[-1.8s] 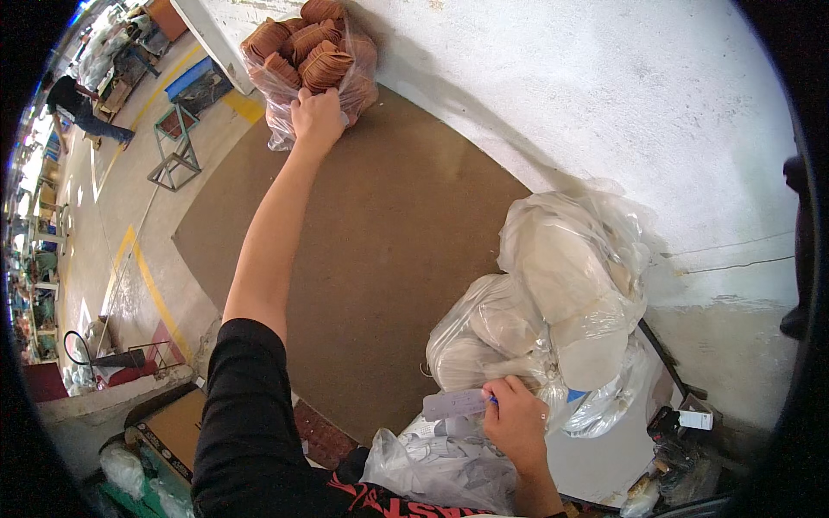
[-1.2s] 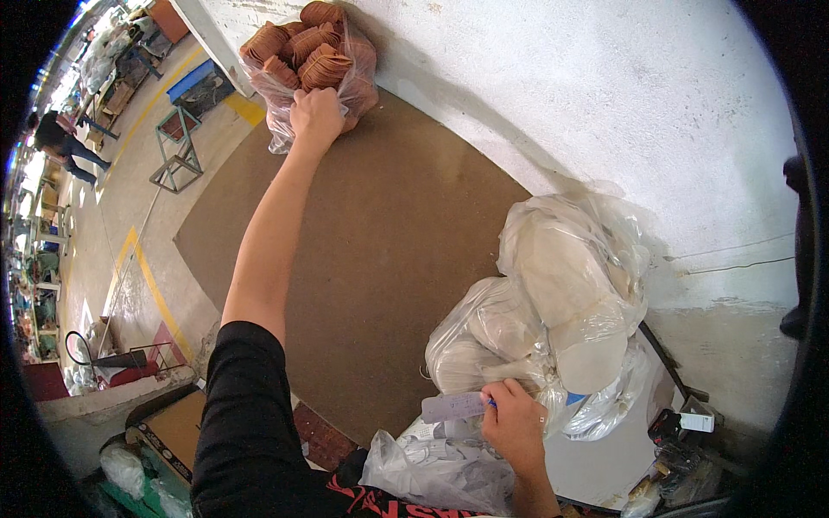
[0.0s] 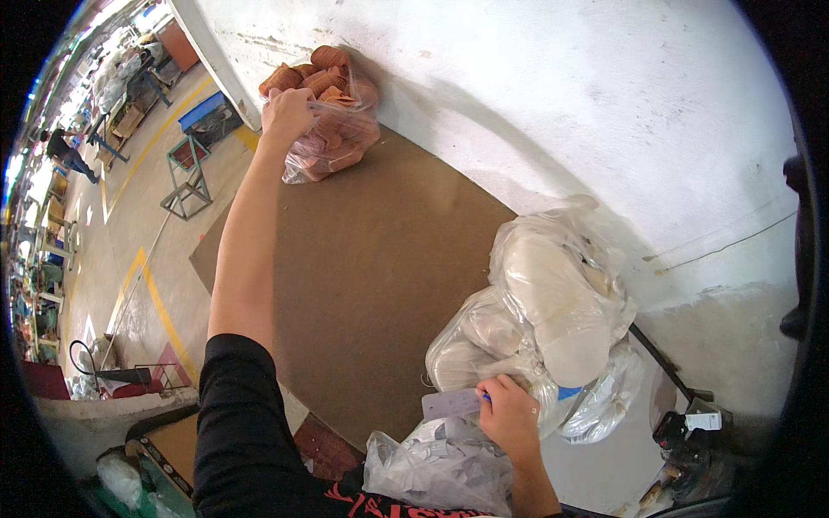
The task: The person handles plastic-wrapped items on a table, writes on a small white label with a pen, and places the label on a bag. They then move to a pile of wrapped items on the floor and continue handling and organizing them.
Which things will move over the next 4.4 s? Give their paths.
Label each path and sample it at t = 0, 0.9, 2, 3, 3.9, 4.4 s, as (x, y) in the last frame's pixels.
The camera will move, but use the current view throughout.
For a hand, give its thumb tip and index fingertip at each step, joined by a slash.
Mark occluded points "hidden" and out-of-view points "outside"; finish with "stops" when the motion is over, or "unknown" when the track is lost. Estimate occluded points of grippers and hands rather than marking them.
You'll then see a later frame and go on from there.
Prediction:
white paper label with handwriting: (451, 404) (385, 268) (440, 505) (426, 475) (385, 320) (315, 116)
blue ballpoint pen: (486, 396) (542, 459) outside outside (539, 446) (508, 317)
left hand: (311, 111)/(310, 103) (340, 325)/(360, 272) outside outside/(512, 517) (327, 321)/(398, 290) (284, 110)/(306, 92)
right hand: (485, 398)/(483, 392) (532, 456)/(543, 423) outside outside (556, 398)/(506, 408) (490, 307)/(485, 315)

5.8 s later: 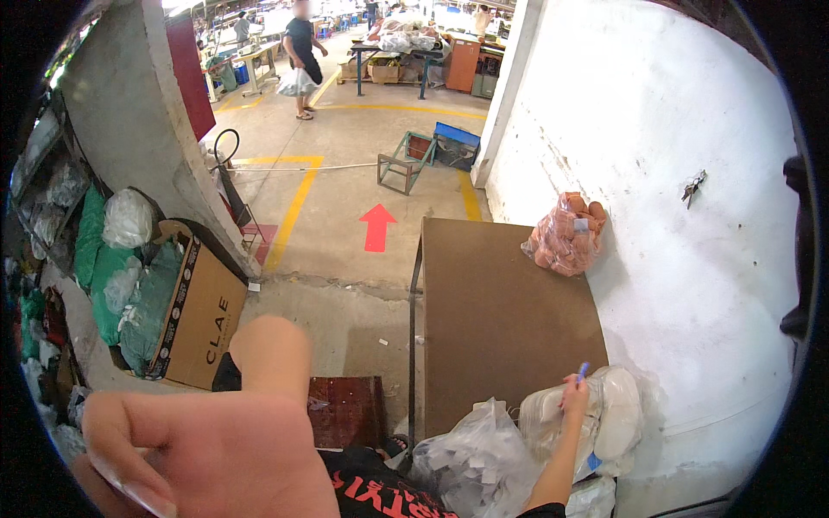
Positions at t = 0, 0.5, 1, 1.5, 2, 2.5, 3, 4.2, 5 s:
blue ballpoint pen: (580, 377) (501, 379) (489, 387) (493, 398) (560, 466) outside outside (549, 453) (521, 513)
clear bag of white pieces: (474, 466) (474, 466) (474, 466) (474, 466) (474, 466) (474, 466) (480, 484) (463, 435) (462, 437)
blank white paper label: hidden hidden hidden hidden (514, 429) (455, 342) (433, 399) (447, 412) (466, 407)
right hand: (571, 375)/(567, 381) (500, 386)/(508, 377) (485, 400)/(496, 386) (489, 400)/(495, 397) (546, 466)/(551, 456) outside outside (534, 460)/(532, 456) (486, 443)/(505, 423)

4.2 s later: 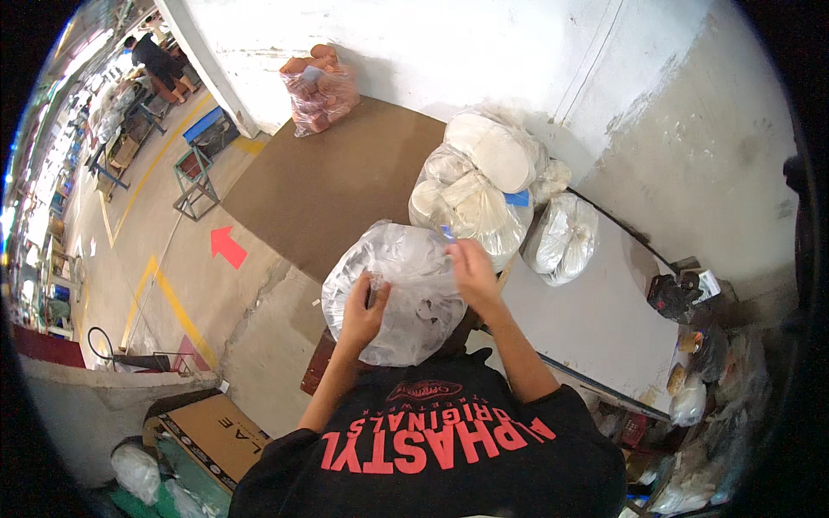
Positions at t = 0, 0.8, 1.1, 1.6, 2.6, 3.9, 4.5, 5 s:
blue ballpoint pen: (451, 237) (528, 290) stops
clear bag of white pieces: (399, 295) (398, 298) (398, 286) (408, 285) (404, 286) (408, 289) (328, 251) (304, 236)
blank white paper label: (370, 295) (357, 280) hidden hidden hidden hidden hidden hidden
left hand: (385, 286)/(378, 279) (376, 283)/(373, 260) (290, 271)/(291, 259) (381, 285)/(380, 258) (409, 291)/(396, 259) (383, 261)/(385, 265) (272, 175)/(277, 184) (244, 187)/(244, 196)
right hand: (453, 254)/(451, 252) (398, 285)/(388, 257) (468, 236)/(450, 228) (454, 231)/(446, 232) (398, 259)/(398, 276) (385, 267)/(399, 260) (283, 188)/(289, 185) (265, 203)/(270, 198)

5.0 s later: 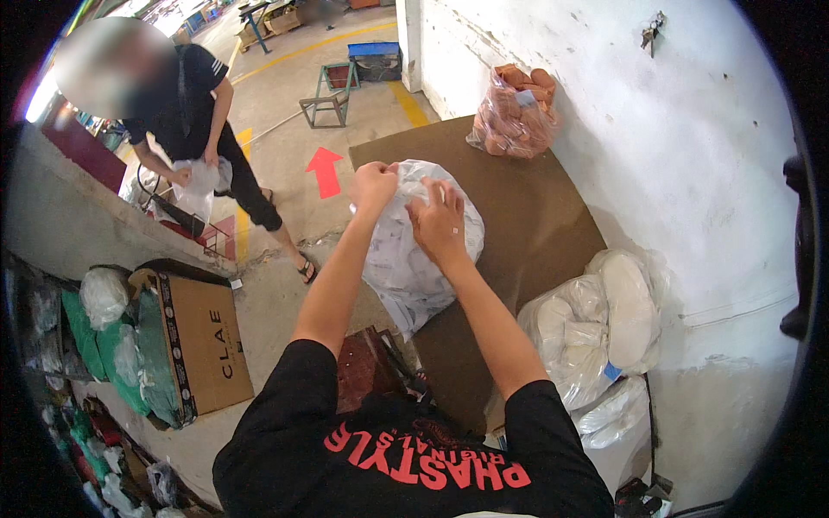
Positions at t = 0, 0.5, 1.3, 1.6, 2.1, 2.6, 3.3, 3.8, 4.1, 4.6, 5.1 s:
clear bag of white pieces: (414, 246) (417, 245) (419, 248) (420, 247) (421, 243) (417, 247) (417, 245) (417, 247) (418, 247) (418, 245) (510, 215)
left hand: (394, 167)/(387, 173) (391, 169)/(394, 180) (409, 197)/(414, 202) (412, 202)/(414, 193) (414, 214)/(422, 191) (413, 215)/(416, 209) (414, 224)/(410, 217) (420, 217)/(414, 210) (419, 213)/(419, 218) (424, 202)/(422, 215) (447, 300)/(451, 287)
right hand: (411, 211)/(418, 209) (437, 245)/(445, 248) (416, 211)/(416, 205) (409, 211)/(411, 205) (419, 202)/(414, 216) (424, 213)/(421, 207) (429, 226)/(433, 221) (430, 228)/(436, 221) (428, 228)/(431, 220) (427, 249)/(430, 246) (430, 293)/(429, 270)

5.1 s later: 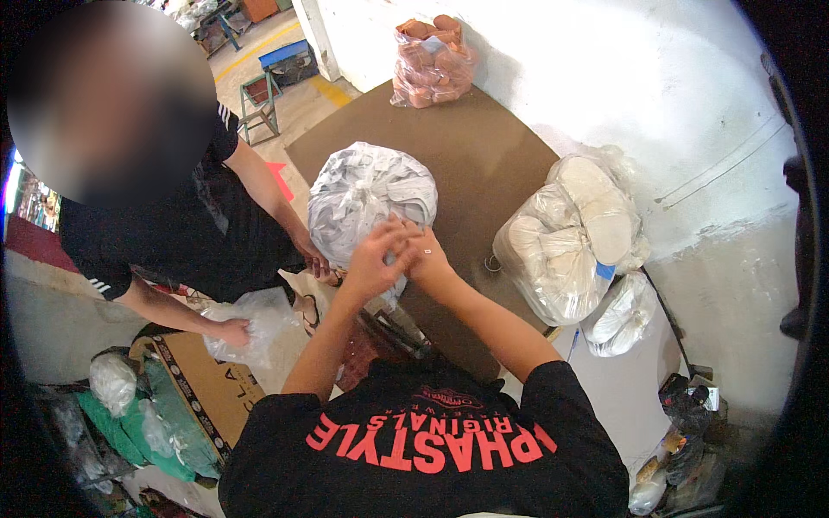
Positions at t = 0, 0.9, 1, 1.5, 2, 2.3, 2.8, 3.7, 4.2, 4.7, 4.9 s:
blue ballpoint pen: (571, 347) (571, 347) (571, 347) (571, 347) (571, 347) (571, 347) (571, 347) (569, 333) (548, 352) (368, 350) (353, 382)
left hand: (411, 250)/(411, 236) (429, 347)/(426, 339) (429, 351)/(426, 342) (427, 355)/(420, 349) (424, 358)/(418, 352) (418, 357)/(415, 351) (422, 359)/(421, 352) (382, 409)/(378, 409) (376, 435)/(374, 434) (351, 479)/(354, 479) (354, 494)/(358, 494)
right hand: (397, 252)/(388, 231) (422, 350)/(421, 332) (427, 349)/(429, 333) (436, 341)/(441, 335) (436, 339)/(442, 335) (436, 339)/(441, 334) (437, 338)/(442, 332) (552, 344)/(563, 334) (543, 350)/(549, 350) (371, 348)/(377, 348) (349, 370)/(355, 372)

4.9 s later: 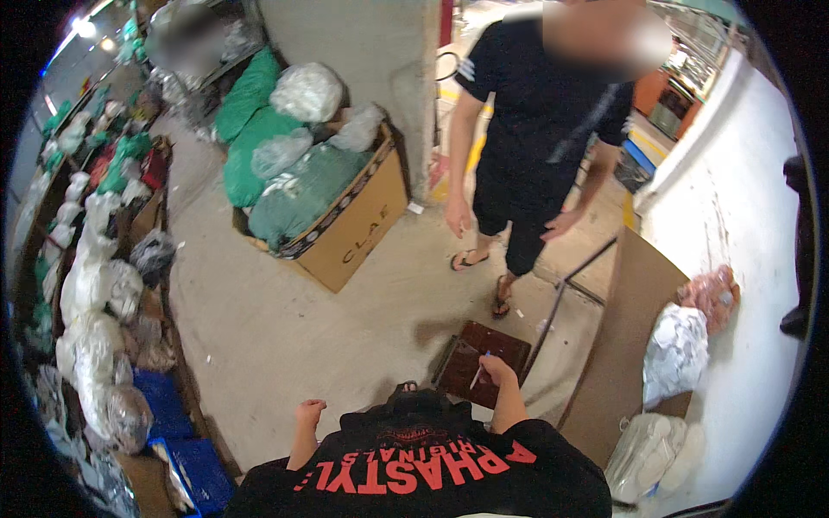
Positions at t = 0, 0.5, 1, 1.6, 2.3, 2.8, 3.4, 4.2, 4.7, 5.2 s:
blue ballpoint pen: (481, 370) (475, 329) (479, 258) (468, 215) (484, 168) (506, 151) (501, 154) (527, 81) (514, 110) (491, 96)
left hand: (324, 404)/(322, 406) (334, 397)/(332, 407) (370, 272)/(364, 278) (350, 289)/(343, 290) (384, 178)/(379, 188) (447, 143)/(442, 147) (451, 131)/(446, 135) (460, 53)/(448, 50) (472, 64)/(467, 61) (477, 127)/(481, 130)
right hand: (479, 359)/(478, 365) (477, 326)/(476, 334) (475, 284)/(479, 288) (467, 248)/(472, 253) (476, 202)/(478, 210) (495, 182)/(493, 187) (488, 185)/(486, 191) (527, 125)/(524, 127) (508, 148)/(505, 153) (480, 134)/(481, 139)

